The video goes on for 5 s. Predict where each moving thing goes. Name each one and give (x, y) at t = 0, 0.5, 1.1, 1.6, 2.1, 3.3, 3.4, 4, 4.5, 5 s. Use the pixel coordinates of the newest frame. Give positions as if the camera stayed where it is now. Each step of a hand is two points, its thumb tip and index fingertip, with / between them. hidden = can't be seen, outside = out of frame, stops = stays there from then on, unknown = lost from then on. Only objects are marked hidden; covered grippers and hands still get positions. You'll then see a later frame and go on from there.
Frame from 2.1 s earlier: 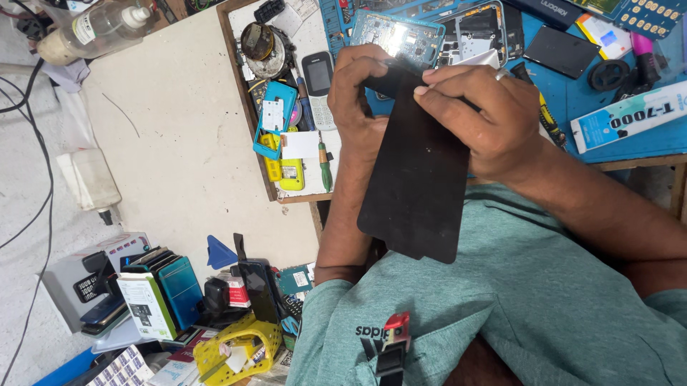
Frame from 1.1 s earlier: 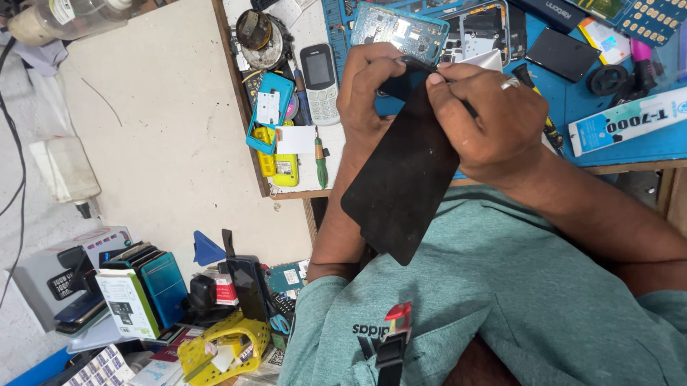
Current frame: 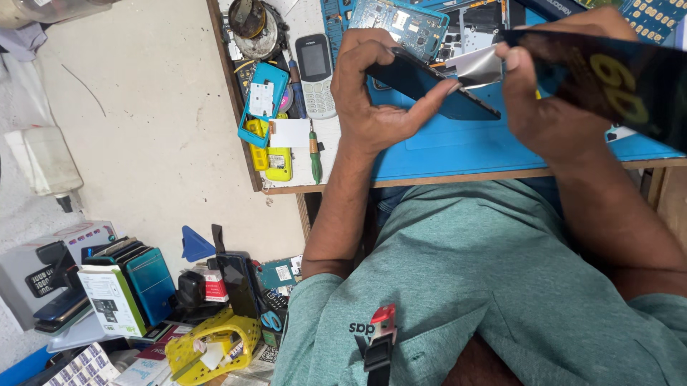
black 6D tempered glass card: (609, 86) (634, 37) outside outside stops
black smartphone: (435, 86) (431, 86) (415, 98) (416, 83) (424, 83) (423, 87) (424, 88) (423, 87) (417, 90) (412, 87)
small thin silver panel: (476, 66) (476, 66) (476, 66) (516, 46) (550, 40) (490, 14) (489, 16) (486, 18) outside outside
left hand: (451, 85)/(390, 57) (436, 81)/(371, 59) (400, 84)/(355, 88) (402, 69)/(353, 68) (426, 65)/(379, 59) (434, 62)/(389, 49) (434, 63)/(394, 51) (434, 63)/(405, 60) (434, 70)/(395, 82) (431, 79)/(392, 91)
right hand: (508, 52)/(528, 41) (603, 64)/(609, 56) (511, 82)/(536, 49) (512, 56)/(525, 51) (567, 27)/(561, 40) (496, 40)/(506, 12) (493, 41)/(502, 15) (493, 37)/(502, 13) (585, 7)/outside (641, 6)/outside

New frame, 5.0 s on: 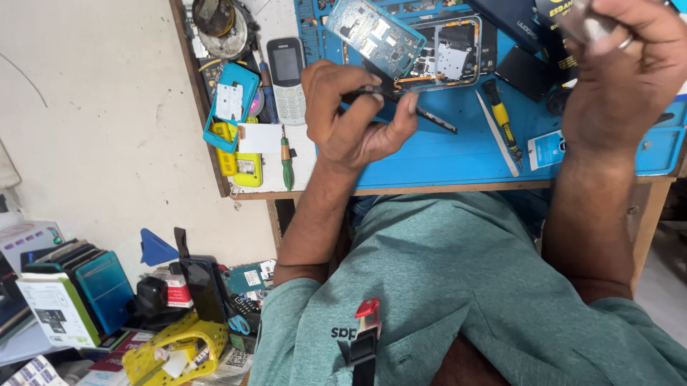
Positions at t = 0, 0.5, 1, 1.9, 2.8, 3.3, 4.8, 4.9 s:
black smartphone: (399, 105) (392, 119) (406, 87) (409, 103) (423, 90) (433, 93) (428, 90) (427, 89)
small thin silver panel: (585, 24) (491, 61) (522, 38) (511, 83) (531, 72) (559, 58) (484, 44) (474, 54)
left hand: (418, 98)/(380, 108) (437, 129)/(405, 130) (444, 106)/(429, 80) (448, 75)/(430, 59) (456, 70)/(422, 59) (477, 91)/(426, 54) (467, 98)/(405, 55) (467, 98)/(405, 55)
right hand: (593, 42)/(604, 24) (499, 56)/(509, 51) (495, 46)/(510, 28) (494, 85)/(493, 74) (510, 66)/(509, 51) (534, 60)/(562, 19) (482, 46)/(474, 26) (478, 65)/(467, 39)

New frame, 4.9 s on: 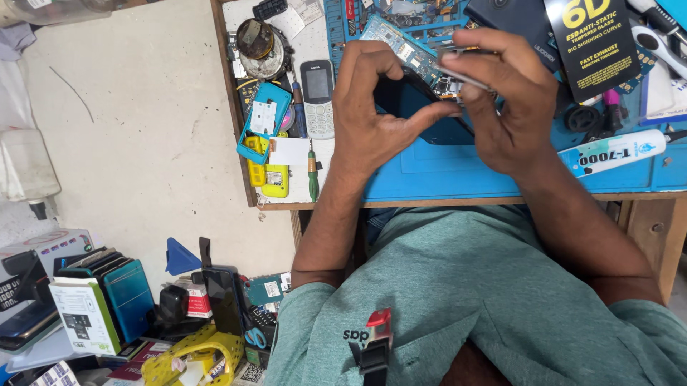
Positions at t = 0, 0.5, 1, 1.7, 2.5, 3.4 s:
small thin silver panel: (462, 73) (437, 93) (448, 95) (487, 71) (482, 71) (490, 90)
left hand: (457, 112)/(398, 73) (447, 104)/(400, 72) (448, 102)/(407, 85) (454, 100)/(409, 76) (450, 99)/(413, 81) (441, 102)/(409, 93)
right hand: (463, 83)/(453, 60) (440, 96)/(437, 77) (445, 97)/(442, 78) (481, 77)/(483, 64) (474, 79)/(476, 66) (473, 97)/(486, 90)

